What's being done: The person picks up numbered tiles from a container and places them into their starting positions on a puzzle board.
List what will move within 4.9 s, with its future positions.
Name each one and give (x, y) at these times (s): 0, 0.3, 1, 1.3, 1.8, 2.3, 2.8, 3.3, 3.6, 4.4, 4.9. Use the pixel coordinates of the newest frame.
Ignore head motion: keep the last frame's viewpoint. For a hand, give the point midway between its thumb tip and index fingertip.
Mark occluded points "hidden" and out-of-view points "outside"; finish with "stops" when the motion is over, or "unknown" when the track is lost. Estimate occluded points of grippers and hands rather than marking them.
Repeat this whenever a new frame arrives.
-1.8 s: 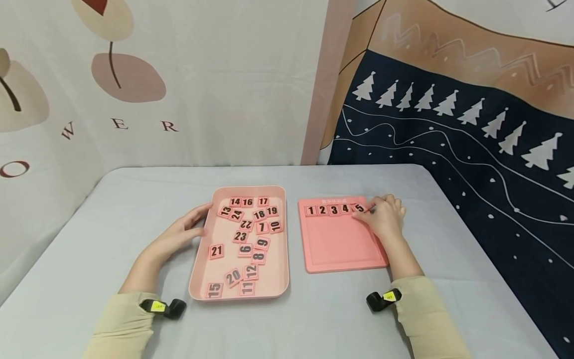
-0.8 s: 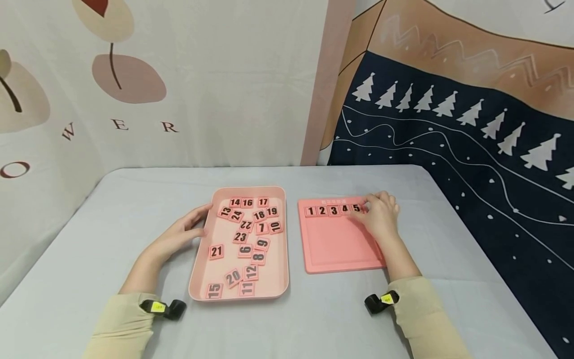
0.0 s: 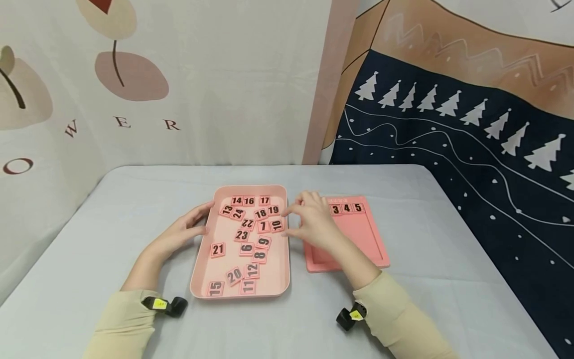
pink number 6 tile: (246, 248) (246, 248) (246, 249) (248, 240) (288, 213) (315, 212) (319, 219) (314, 221) stops
right hand: (274, 225) (254, 236) (242, 253) (243, 245) (281, 219) (308, 217) (313, 227) (308, 227) (308, 226) (262, 221) (258, 228)

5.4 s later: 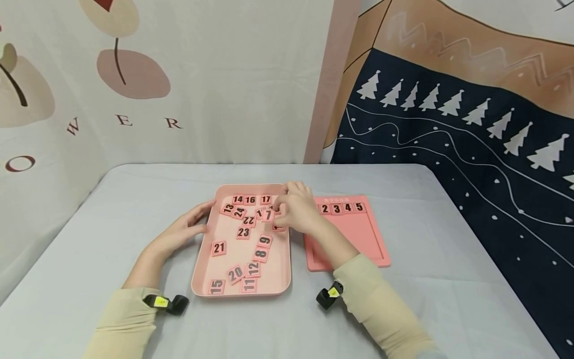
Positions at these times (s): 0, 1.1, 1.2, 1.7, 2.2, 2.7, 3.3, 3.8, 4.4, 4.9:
pink number 7 tile: (268, 215) (328, 217) stops
pink number 8 tile: (261, 253) (261, 253) (261, 253) (261, 253) (261, 253) (261, 253) (261, 253) (262, 255) (292, 232) (328, 217)
right hand: (265, 218) (325, 218) (325, 219) (324, 218) (304, 218) (264, 239) (253, 255) (256, 256) (287, 234) (322, 220)

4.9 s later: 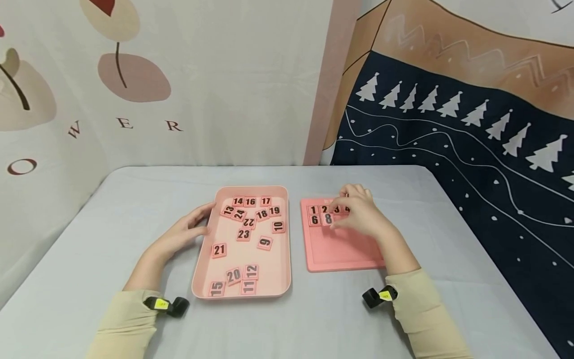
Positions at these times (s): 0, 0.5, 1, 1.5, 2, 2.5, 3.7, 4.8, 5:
pink number 9 tile: (265, 242) (265, 242) (265, 242) (265, 242) (265, 242) (265, 242) (306, 224) (350, 218) (350, 219)
right hand: (322, 221) (333, 220) (333, 219) (309, 216) (260, 236) (258, 244) (302, 226) (346, 219) (346, 219)

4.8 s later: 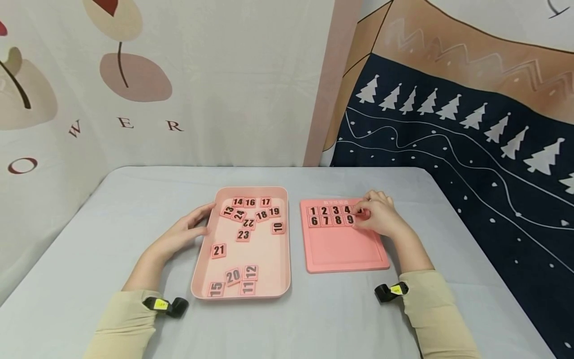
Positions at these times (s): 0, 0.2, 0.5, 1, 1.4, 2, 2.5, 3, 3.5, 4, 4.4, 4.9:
pink number 10 tile: (278, 227) (278, 227) (278, 227) (278, 227) (278, 227) (276, 228) (280, 219) (310, 215) (350, 216) (362, 220) stops
right hand: (346, 220) (345, 220) (330, 215) (278, 220) (269, 227) (270, 231) (270, 225) (304, 221) (342, 222) (356, 227) stops

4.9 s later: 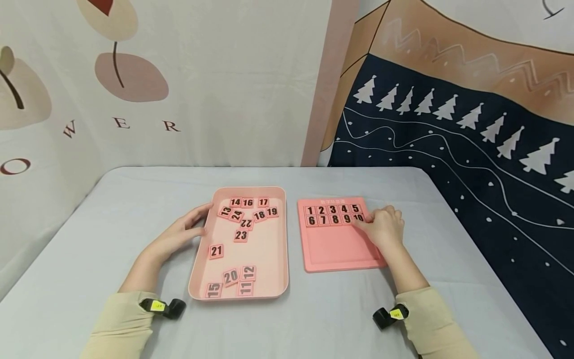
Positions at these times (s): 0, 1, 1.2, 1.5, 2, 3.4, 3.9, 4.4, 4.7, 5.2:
pink number 11 tile: (246, 289) (246, 289) (246, 289) (246, 289) (246, 289) (245, 289) (246, 288) (257, 265) (286, 240) (314, 228)
right hand: (352, 226) (353, 223) (353, 222) (346, 216) (314, 213) (236, 291) (238, 291) (249, 269) (277, 245) (304, 232)

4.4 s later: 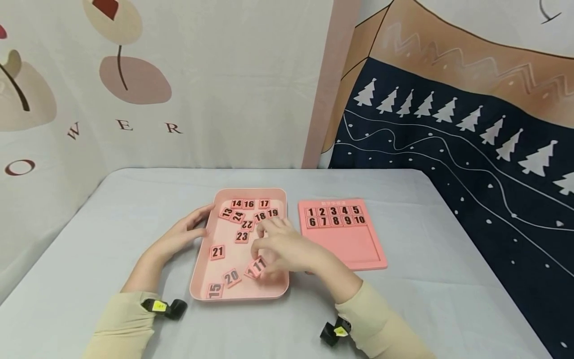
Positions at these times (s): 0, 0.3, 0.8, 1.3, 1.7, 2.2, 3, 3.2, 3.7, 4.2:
pink number 11 tile: (258, 265) (287, 241) (314, 229) (315, 233) stops
pink number 12 tile: (252, 271) (252, 271) (252, 271) (252, 271) (252, 271) (252, 271) (256, 272) (254, 277) (261, 264) (296, 243)
right hand: (251, 270) (278, 246) (305, 233) (306, 236) (303, 235) (261, 258) (249, 274) (249, 278) (256, 265) (291, 245)

